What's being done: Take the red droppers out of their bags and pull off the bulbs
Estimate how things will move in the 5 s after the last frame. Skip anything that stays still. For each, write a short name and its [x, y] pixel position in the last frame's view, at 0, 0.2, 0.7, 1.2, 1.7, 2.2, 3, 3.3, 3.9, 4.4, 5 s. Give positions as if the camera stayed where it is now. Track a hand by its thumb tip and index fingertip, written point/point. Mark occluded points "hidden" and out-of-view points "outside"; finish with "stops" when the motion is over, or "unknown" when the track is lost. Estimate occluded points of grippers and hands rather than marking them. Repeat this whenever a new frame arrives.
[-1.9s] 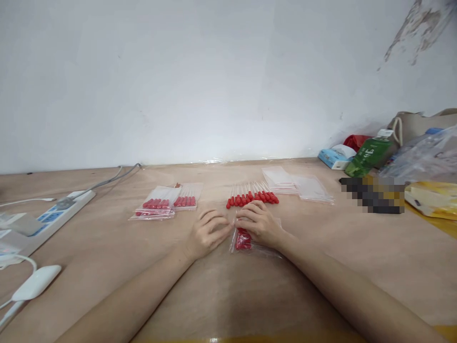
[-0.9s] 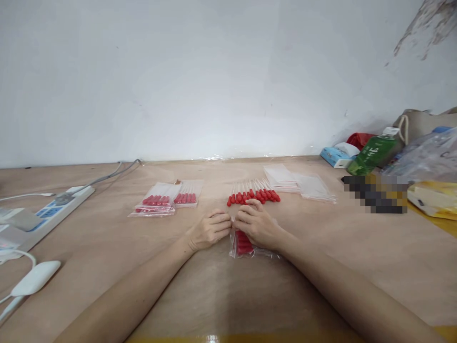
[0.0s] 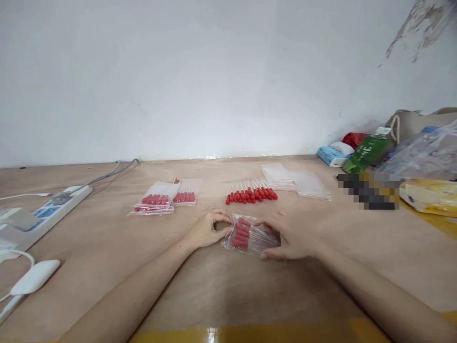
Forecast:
clear zip bag of red droppers: [248, 235] [252, 232] [249, 227] [250, 224] [249, 224] stops
bunch of red-bulb droppers: hidden hidden hidden [242, 223] [240, 221] [196, 197] [227, 196] stops
bunch of red-bulb droppers: hidden hidden hidden hidden hidden hidden hidden hidden [243, 228] [238, 227] [196, 199]
left hand: [233, 228]/[235, 224] [233, 237]/[236, 215] [235, 237]/[237, 225] [236, 232]/[243, 223] [234, 228]/[237, 226] [191, 196]/[188, 193] [217, 203]/[229, 193] [219, 220]/[224, 218] [235, 230]/[234, 227] [231, 231]/[231, 229] [190, 198]/[188, 192]
right hand: [263, 256]/[255, 226] [264, 253]/[256, 227] [259, 233]/[258, 222] [260, 232]/[258, 221] stops

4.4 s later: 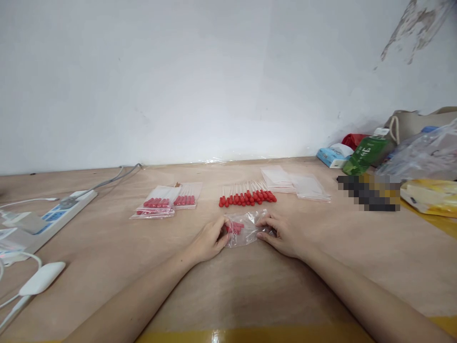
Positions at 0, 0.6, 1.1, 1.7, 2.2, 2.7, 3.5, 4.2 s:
clear zip bag of red droppers: [246, 229] [246, 226] [247, 227] [247, 227] [245, 230] [252, 223] [252, 227] [261, 232]
bunch of red-bulb droppers: [236, 230] [196, 202] [225, 200] [223, 198] [223, 198] [223, 198] hidden hidden
red-bulb dropper: hidden [245, 225] [245, 225] [245, 225] [242, 231] [232, 218] [217, 199] [217, 199]
left hand: [230, 234]/[230, 231] [190, 201]/[188, 195] [225, 196]/[231, 194] [219, 217]/[220, 217] [231, 232]/[233, 231] unknown
right hand: [260, 234]/[257, 229] [261, 234]/[258, 227] [261, 234]/[258, 228] [262, 234]/[258, 228] [261, 234]/[256, 235] [268, 230]/[263, 223] [257, 249]/[248, 228] [252, 257]/[240, 246]

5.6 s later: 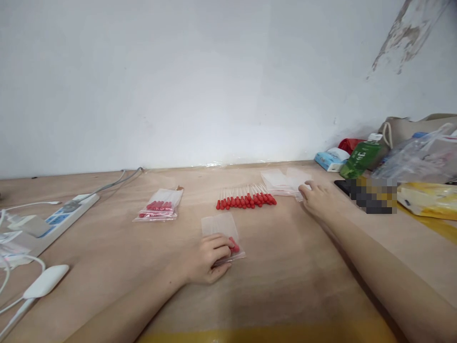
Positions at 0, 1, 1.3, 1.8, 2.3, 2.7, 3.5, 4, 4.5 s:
clear zip bag of red droppers: [222, 236] [255, 231] [255, 231] [255, 238] [251, 244] [247, 237] [246, 232] stops
bunch of red-bulb droppers: hidden hidden hidden hidden hidden hidden [243, 233] [242, 232] [197, 207]
left hand: [230, 263]/[232, 262] [235, 229]/[227, 220] [238, 229]/[231, 221] [239, 235]/[234, 230] [237, 227]/[231, 228] [224, 227]/[230, 223] [235, 245]/[234, 236] [235, 243]/[239, 234] [192, 207]/[192, 202]
right hand: [303, 192]/[301, 189] [266, 213]/[268, 213] [255, 222]/[251, 221] [238, 226]/[230, 229] [238, 226]/[235, 230] [247, 232]/[244, 230] [257, 238]/[258, 234] stops

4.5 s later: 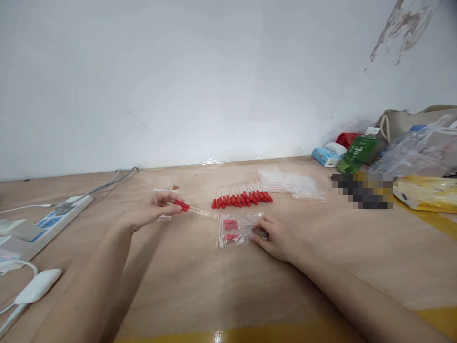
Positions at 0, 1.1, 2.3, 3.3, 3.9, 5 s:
bunch of red-bulb droppers: [190, 208] [209, 201] [209, 201] [209, 201] hidden hidden
bunch of red-bulb droppers: [237, 224] [237, 224] [232, 230] [208, 201] stops
red-bulb dropper: [239, 237] [239, 237] [239, 237] [239, 237] [239, 237] [186, 189]
left hand: [184, 208]/[186, 203] [210, 219]/[210, 217] [227, 235]/[229, 232] [211, 199]/[215, 197] [217, 225]/[218, 226] [183, 195]/[180, 191]
right hand: [254, 236]/[256, 233] [254, 238]/[254, 232] [253, 238]/[250, 227] [254, 238]/[251, 227] [253, 238]/[250, 227] [252, 246]/[243, 225]

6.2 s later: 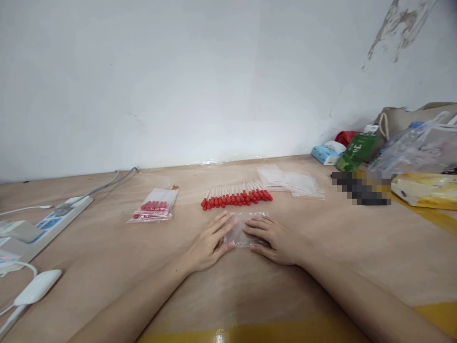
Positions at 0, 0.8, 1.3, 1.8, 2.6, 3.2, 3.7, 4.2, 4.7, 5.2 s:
clear zip bag of red droppers: [243, 230] [248, 226] [297, 169] [302, 185] stops
clear zip bag of red droppers: [158, 201] [158, 201] [157, 202] [124, 190] [144, 208] stops
clear zip bag of red droppers: hidden hidden hidden [172, 210] [248, 230] [245, 231] [245, 227] [244, 230] [247, 232] [250, 240]
left hand: [231, 243]/[237, 222] [221, 234]/[230, 219] [164, 203]/[150, 198] [124, 198]/[109, 196] [183, 209]/[186, 201] [240, 259]/[243, 238] [236, 234]/[227, 224] [228, 221]/[225, 212] [232, 225]/[225, 216] [234, 233]/[228, 218]
right hand: [253, 248]/[242, 230] [264, 227]/[259, 224] [300, 168]/[297, 160] [159, 232]/[168, 203] [247, 237]/[245, 227] [257, 252]/[255, 251] [242, 242]/[246, 249] [246, 248]/[240, 220] [243, 243]/[243, 223] [234, 224]/[220, 227]

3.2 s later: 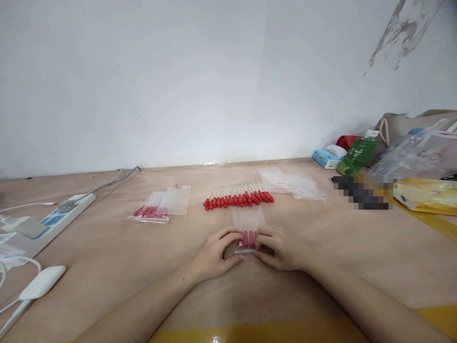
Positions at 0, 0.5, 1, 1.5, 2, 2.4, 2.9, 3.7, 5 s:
clear zip bag of red droppers: [248, 232] [247, 227] [247, 230] [249, 232] [252, 240] [253, 244] [252, 242] [254, 243] [256, 247]
left hand: [242, 258]/[246, 238] [238, 234]/[229, 224] [231, 221]/[227, 212] [234, 225]/[227, 216] [236, 232]/[230, 218] [236, 233]/[230, 218] [238, 226]/[232, 215] [236, 228]/[236, 225] [237, 235]/[233, 229]
right hand: [259, 252]/[257, 251] [245, 242]/[248, 249] [248, 248]/[242, 221] [245, 243]/[245, 224] [237, 224]/[223, 226] [233, 224]/[229, 228] [237, 218]/[233, 218] [235, 223]/[232, 208] [240, 224]/[236, 224]

